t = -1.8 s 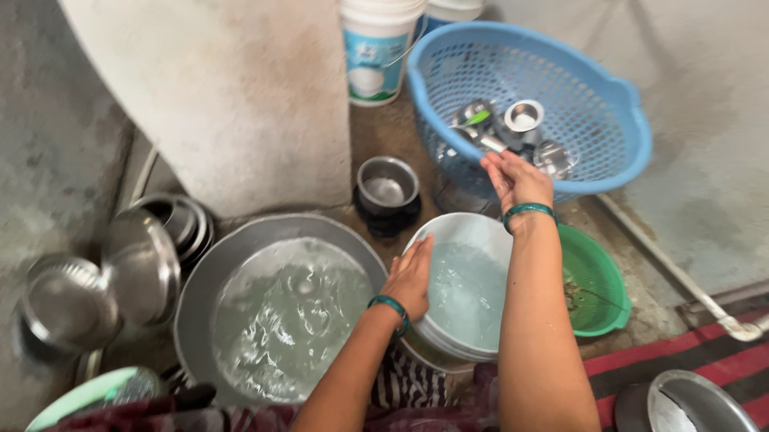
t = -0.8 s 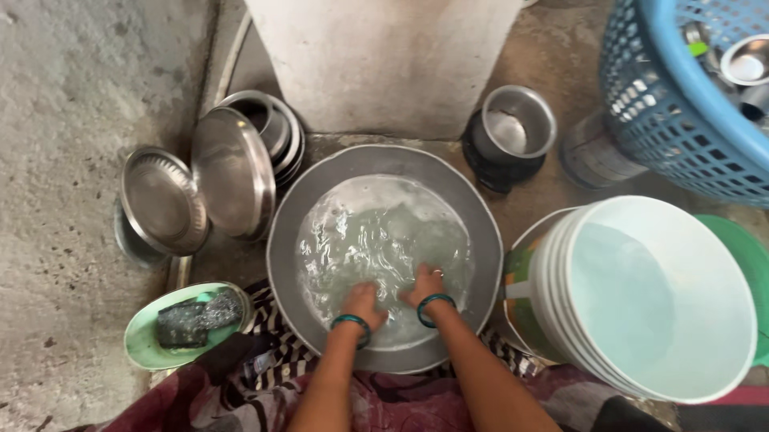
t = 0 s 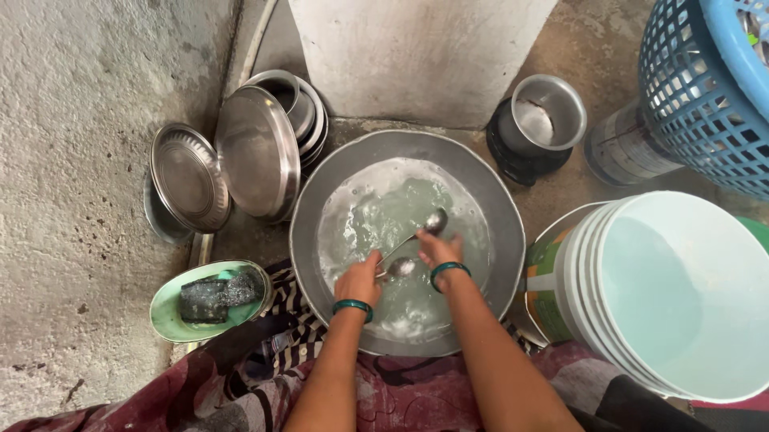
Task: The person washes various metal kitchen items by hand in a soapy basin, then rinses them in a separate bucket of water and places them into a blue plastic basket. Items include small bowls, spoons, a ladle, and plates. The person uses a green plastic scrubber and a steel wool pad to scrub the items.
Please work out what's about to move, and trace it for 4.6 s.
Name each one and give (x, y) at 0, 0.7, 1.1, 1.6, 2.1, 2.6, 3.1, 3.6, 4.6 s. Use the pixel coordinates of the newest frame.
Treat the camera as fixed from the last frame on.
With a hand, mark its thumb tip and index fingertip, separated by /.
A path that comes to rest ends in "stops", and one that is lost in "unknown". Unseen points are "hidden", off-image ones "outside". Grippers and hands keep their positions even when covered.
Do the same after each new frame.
steel ladles: (406, 244) (402, 249) (413, 232) (372, 235) (387, 192) (439, 183) (544, 171) (611, 252) (587, 242)
left hand: (372, 274)/(378, 264) (397, 266)/(392, 264) (402, 248)/(397, 249) (378, 230)/(371, 238) (381, 211)/(379, 208) (446, 191)/(428, 215) (463, 201)/(463, 209) (601, 242)/(611, 236) (583, 233)/(586, 229)
right hand: (425, 231)/(445, 230) (419, 270)/(412, 240) (415, 245)/(416, 236) (451, 241)/(448, 243) (379, 203)/(368, 195) (447, 122)/(459, 149) (635, 81)/(639, 92) (668, 220)/(656, 218) (561, 246)/(554, 238)

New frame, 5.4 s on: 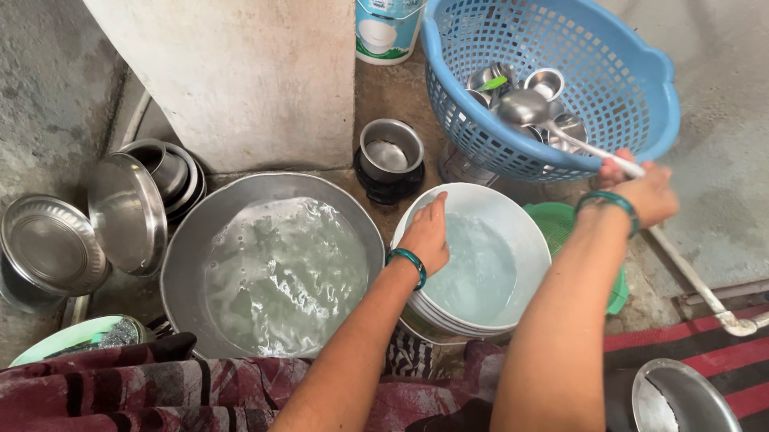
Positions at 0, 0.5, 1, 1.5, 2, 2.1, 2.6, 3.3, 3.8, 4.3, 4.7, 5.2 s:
small steel spoons: hidden hidden hidden hidden hidden hidden (270, 288) (247, 285) (293, 278) (296, 251) (318, 215) (393, 196)
left hand: (438, 242)/(441, 192) (440, 247)/(450, 204) (366, 247)/(359, 213) (261, 312)/(236, 286) (294, 312)/(285, 304) (290, 312)/(285, 304) (277, 289)/(279, 301) (248, 270)/(263, 297) (279, 269)/(284, 267) (290, 229)/(290, 248) (324, 222)/(334, 225) (374, 203)/(380, 228)
right hand: (674, 170)/(647, 161) (561, 174)/(558, 175) (479, 148)/(489, 143) (338, 242)/(343, 226) (295, 308)/(312, 280) (287, 312)/(304, 284) (283, 293)/(289, 308) (346, 266)/(348, 261) (310, 289)/(307, 282) (302, 250)/(309, 253) (310, 225)/(306, 208) (404, 181)/(403, 172)

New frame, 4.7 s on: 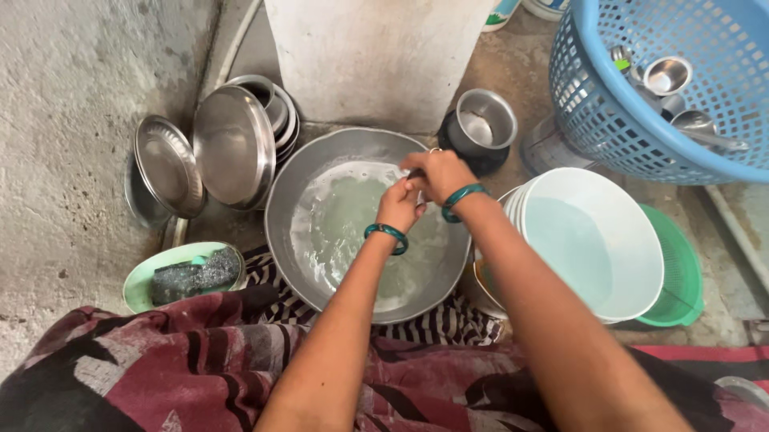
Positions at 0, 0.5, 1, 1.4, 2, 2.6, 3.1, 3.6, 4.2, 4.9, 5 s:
small steel spoons: (415, 176) (512, 168) (567, 209) (568, 211) (576, 234) (620, 181) (668, 125) hidden hidden hidden hidden
left hand: (417, 184)/(424, 189) (489, 173)/(485, 199) (528, 204)/(520, 217) (544, 204)/(534, 214) (498, 195)/(490, 209) (433, 182)/(435, 197) (404, 188)/(408, 201) (371, 209)/(378, 220) (340, 207)/(331, 203) (356, 277)/(345, 243) (361, 277)/(358, 245)
right hand: (408, 184)/(406, 168) (534, 155)/(530, 145) (615, 201)/(596, 182) (587, 192)/(583, 173) (599, 215)/(595, 215) (504, 276)/(503, 274) (747, 120)/(738, 116) (767, 152)/outside (584, 53)/(579, 49) (395, 259)/(405, 220) (367, 271)/(371, 246)

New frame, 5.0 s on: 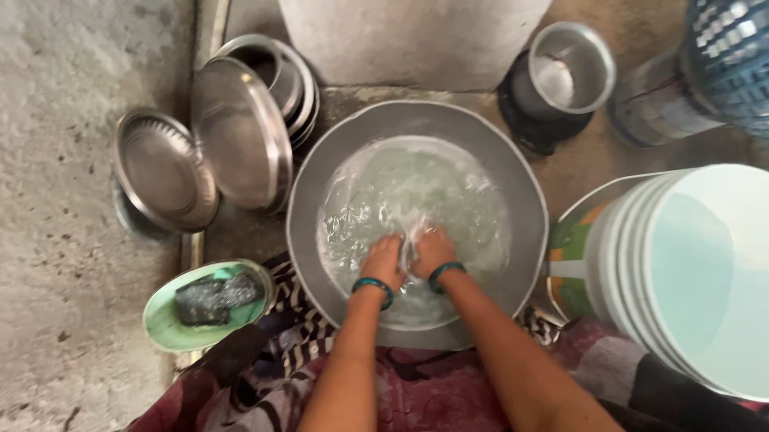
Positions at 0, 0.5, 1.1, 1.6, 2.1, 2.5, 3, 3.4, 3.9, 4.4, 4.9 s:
steel serving spoons: hidden (403, 267) (377, 247) (377, 246) (402, 189) (452, 176) (564, 156) (680, 187) (625, 246) (623, 244) outside
left hand: (403, 268)/(398, 232) (396, 253)/(386, 247) (375, 224)/(379, 232) (376, 241)/(380, 234) (398, 184)/(396, 197) (443, 149)/(451, 176) (534, 156)/(524, 173) (551, 208)/(537, 217) (469, 208)/(476, 215) (443, 211)/(447, 214) (422, 211)/(429, 213)
right hand: (409, 259)/(412, 229) (387, 273)/(395, 250) (385, 284)/(377, 281) (461, 225)/(447, 222) (409, 194)/(414, 178) (456, 143)/(463, 144) (574, 151)/(578, 134) outside (664, 230)/(657, 221) (654, 236)/(636, 227) outside

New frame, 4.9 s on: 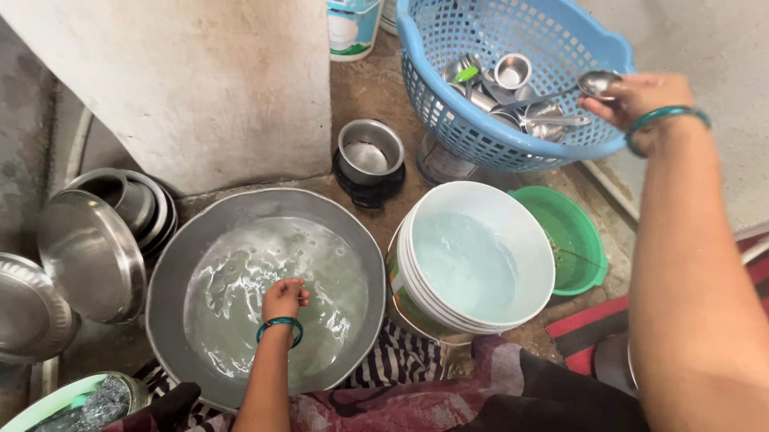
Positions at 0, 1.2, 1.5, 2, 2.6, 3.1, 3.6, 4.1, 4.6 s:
large round metal basin: (266, 298) (266, 298) (266, 298) (266, 298) (266, 298) (280, 292) (284, 287) (280, 254) (271, 255)
left hand: (297, 282)/(304, 283) (252, 298)/(243, 271) (272, 308)/(267, 282) (293, 373)/(299, 354) (211, 340)/(187, 326) (207, 353)/(187, 356) (211, 361)/(198, 350) (222, 337)/(204, 321) (236, 316)/(195, 330)
right hand: (603, 81)/(599, 85) (305, 259)/(306, 234) (303, 295)/(301, 261) (315, 376)/(311, 351) (343, 290)/(346, 283) (373, 304)/(385, 300) (368, 333)/(371, 320) (373, 301)/(375, 288) (352, 266)/(373, 255)

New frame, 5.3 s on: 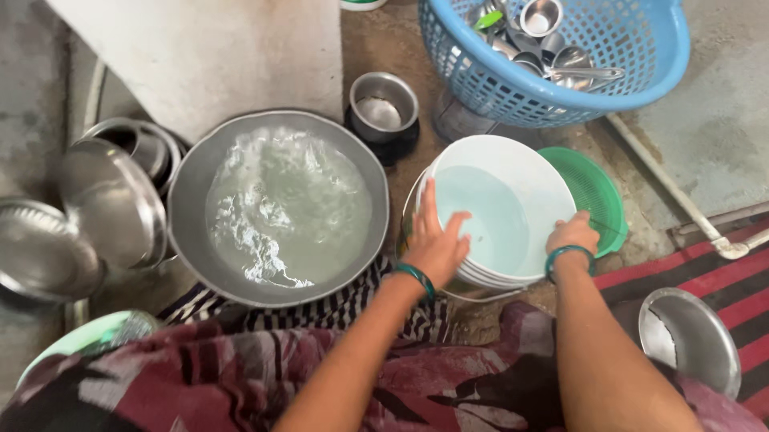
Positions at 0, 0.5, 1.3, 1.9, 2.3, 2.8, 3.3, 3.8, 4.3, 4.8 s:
white plastic bucket: (493, 216) (511, 204) (505, 207) stops
green oval dish with scrubbers: (90, 340) (90, 340) (79, 365) (104, 349) (131, 340) (340, 207) (412, 282) (418, 283) stops
left hand: (467, 241)/(465, 214) (491, 234)/(505, 212) (91, 326)/(62, 329) (142, 326)/(153, 335) (112, 313)/(125, 334) (323, 218)/(312, 227) (434, 320)/(420, 335) (320, 241)/(328, 246) (131, 254)/(145, 255) (55, 275)/(23, 274)
right hand: (561, 225)/(577, 223) (579, 216)/(598, 215) (380, 142)/(389, 119) (328, 200)/(323, 191) (376, 164)/(372, 159) (406, 180)/(409, 187) (421, 239)/(417, 235) (398, 284)/(403, 259) (412, 259)/(412, 260) (418, 263)/(417, 264)

